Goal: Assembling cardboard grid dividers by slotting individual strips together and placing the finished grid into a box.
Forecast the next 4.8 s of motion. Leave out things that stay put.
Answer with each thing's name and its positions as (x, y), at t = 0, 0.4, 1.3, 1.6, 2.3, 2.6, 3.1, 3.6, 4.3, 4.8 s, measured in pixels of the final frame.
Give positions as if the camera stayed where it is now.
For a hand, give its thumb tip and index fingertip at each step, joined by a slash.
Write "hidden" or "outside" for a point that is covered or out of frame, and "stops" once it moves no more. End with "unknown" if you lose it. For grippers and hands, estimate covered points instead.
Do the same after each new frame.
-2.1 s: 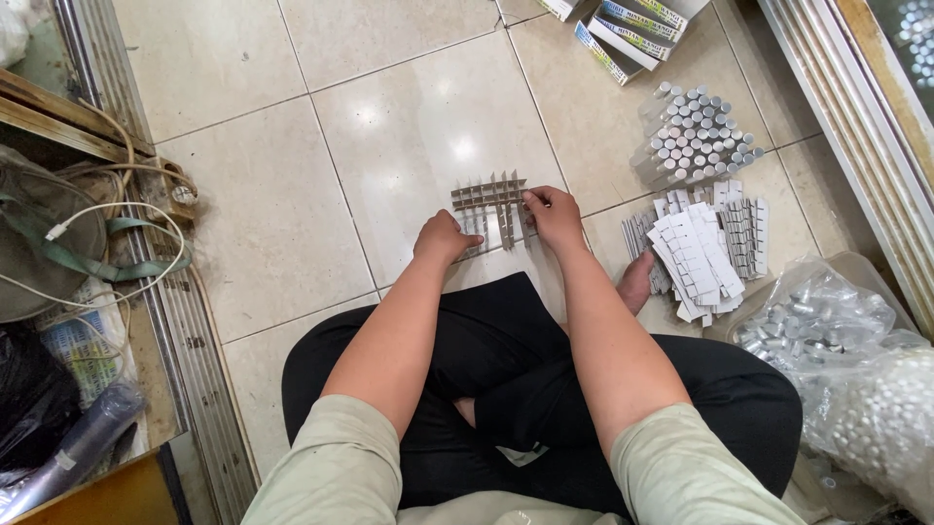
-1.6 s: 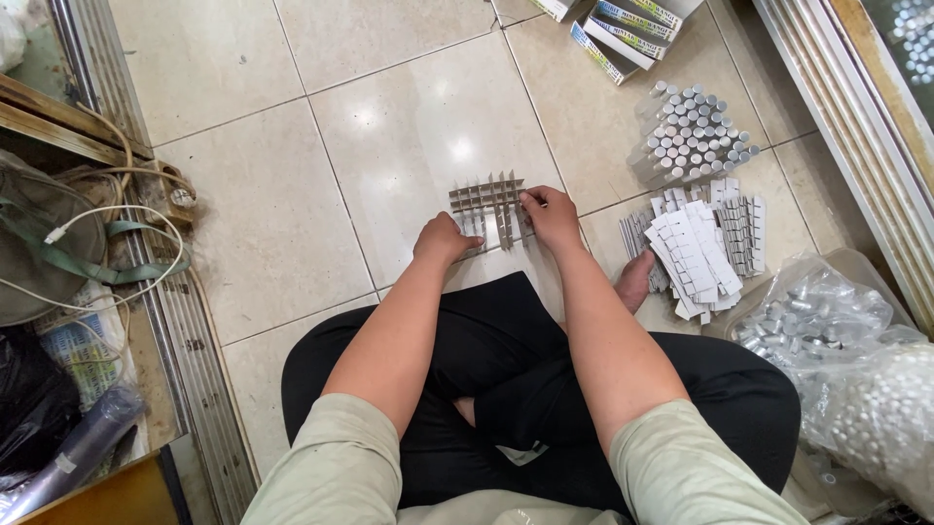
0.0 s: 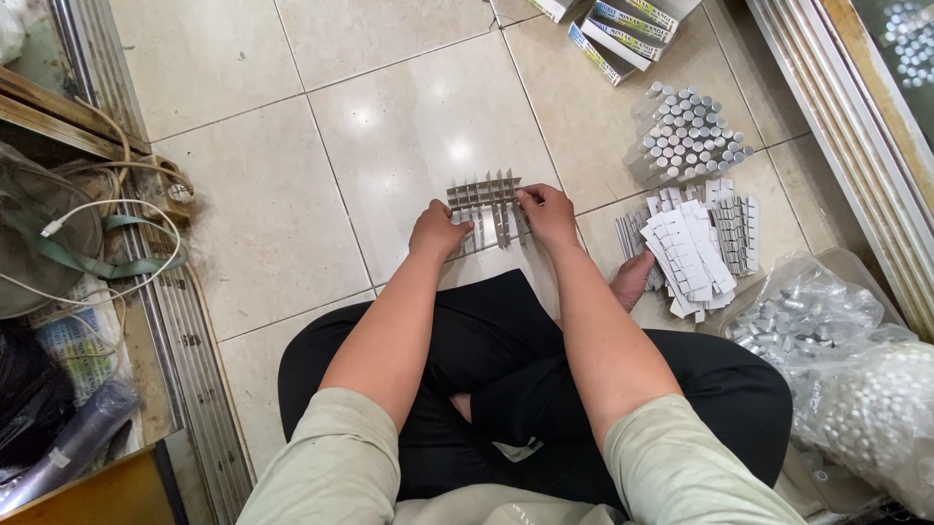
left hand: (471, 225)/(449, 218) (471, 229)/(448, 220) (478, 232)/(450, 224) (483, 233)/(452, 225) (489, 237)/(449, 217) (488, 236)/(450, 221) (485, 233)/(448, 220) (484, 232)/(446, 216) (480, 229)/(449, 214) (476, 232)/(447, 215)

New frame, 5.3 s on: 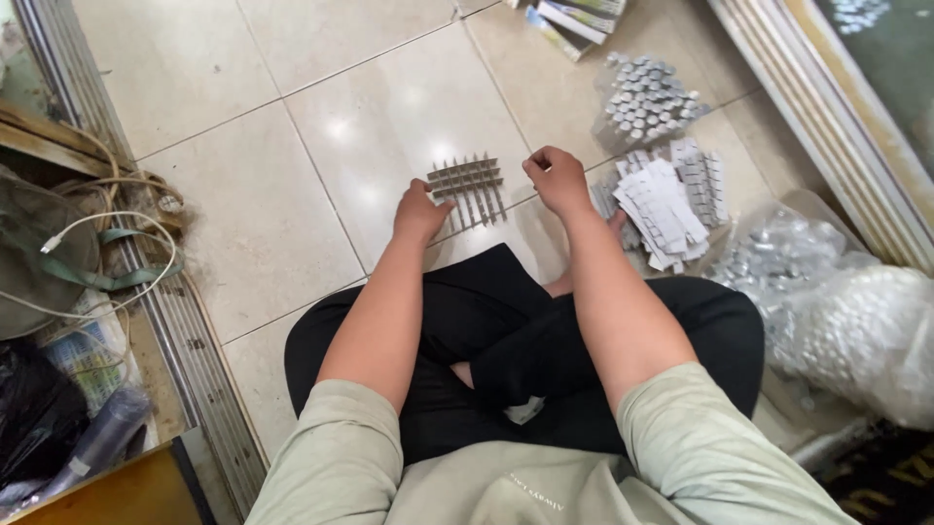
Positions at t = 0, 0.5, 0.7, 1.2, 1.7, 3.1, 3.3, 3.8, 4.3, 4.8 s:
slotted cardboard strip: hidden hidden hidden hidden (659, 185) (473, 183) (477, 184) (467, 184) stops
left hand: (452, 204)/(429, 193) (459, 221)/(452, 217) (461, 226)/(456, 222) (465, 219)/(457, 217) (455, 211)/(451, 214) (449, 191)/(442, 186) (448, 194)/(444, 187) (445, 208)/(433, 200) (455, 218)/(440, 226) (458, 220)/(438, 221)
right hand: (530, 161)/(531, 163) (669, 207)/(673, 207) (652, 212)/(671, 196) (657, 207)/(671, 197) (666, 186)/(670, 172) (514, 174)/(512, 176) (517, 174)/(513, 179) (512, 171)/(509, 174) (506, 175)/(504, 177) (503, 177)/(502, 181)

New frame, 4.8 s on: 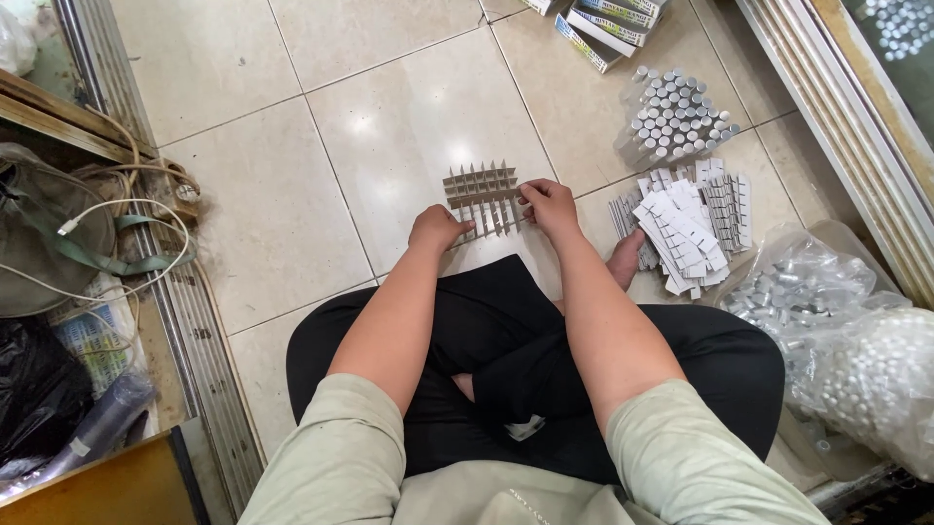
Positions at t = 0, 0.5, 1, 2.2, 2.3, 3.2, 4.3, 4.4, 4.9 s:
left hand: (473, 226)/(452, 226) (468, 218)/(454, 221) (461, 207)/(452, 216) (454, 195)/(449, 214) (454, 195)/(449, 214) (458, 196)/(451, 216) (456, 201)/(450, 216) stops

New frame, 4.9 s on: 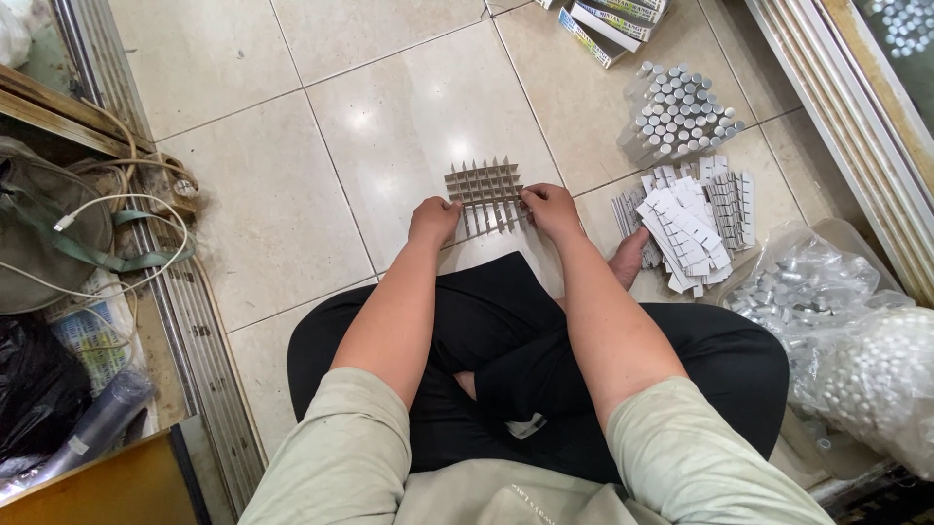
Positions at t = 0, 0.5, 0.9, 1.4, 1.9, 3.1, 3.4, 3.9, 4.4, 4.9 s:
slotted cardboard strip: hidden hidden hidden hidden hidden hidden (672, 204) (679, 177) (531, 210) (532, 199)
left hand: (456, 203)/(450, 214) (457, 204)/(449, 213) (459, 207)/(449, 216) (459, 203)/(449, 215) (459, 201)/(447, 211) (505, 236)/(492, 235) (495, 238)/(488, 235) (502, 230)/(497, 227) (519, 224)/(512, 191) (495, 204)/(495, 197)
right hand: (525, 194)/(522, 194) (525, 193)/(524, 192) (524, 193)/(525, 192) (521, 190)/(526, 190) (528, 193)/(530, 189) (685, 220)/(690, 212) (675, 222)/(684, 211) (686, 187)/(690, 171) (572, 228)/(557, 227) (573, 207)/(572, 201)

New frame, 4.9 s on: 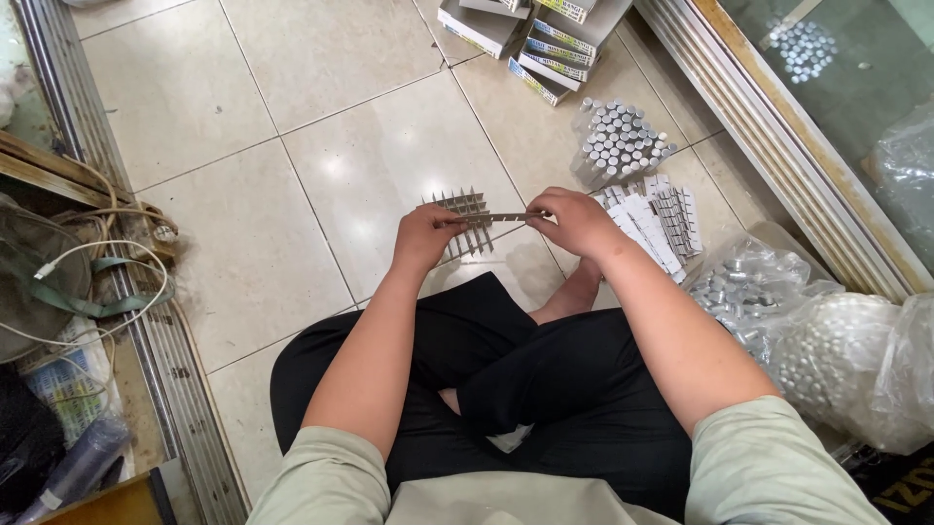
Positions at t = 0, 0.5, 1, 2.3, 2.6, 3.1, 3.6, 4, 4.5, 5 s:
slotted cardboard strip: (496, 217) (459, 206) (454, 221) (457, 232) stops
left hand: (463, 224)/(462, 218) (433, 220)/(431, 214) (432, 236)/(422, 229) (426, 244)/(423, 249) stops
right hand: (533, 221)/(532, 216) (493, 205)/(491, 197) (493, 213)/(490, 209) (492, 225)/(490, 221) stops

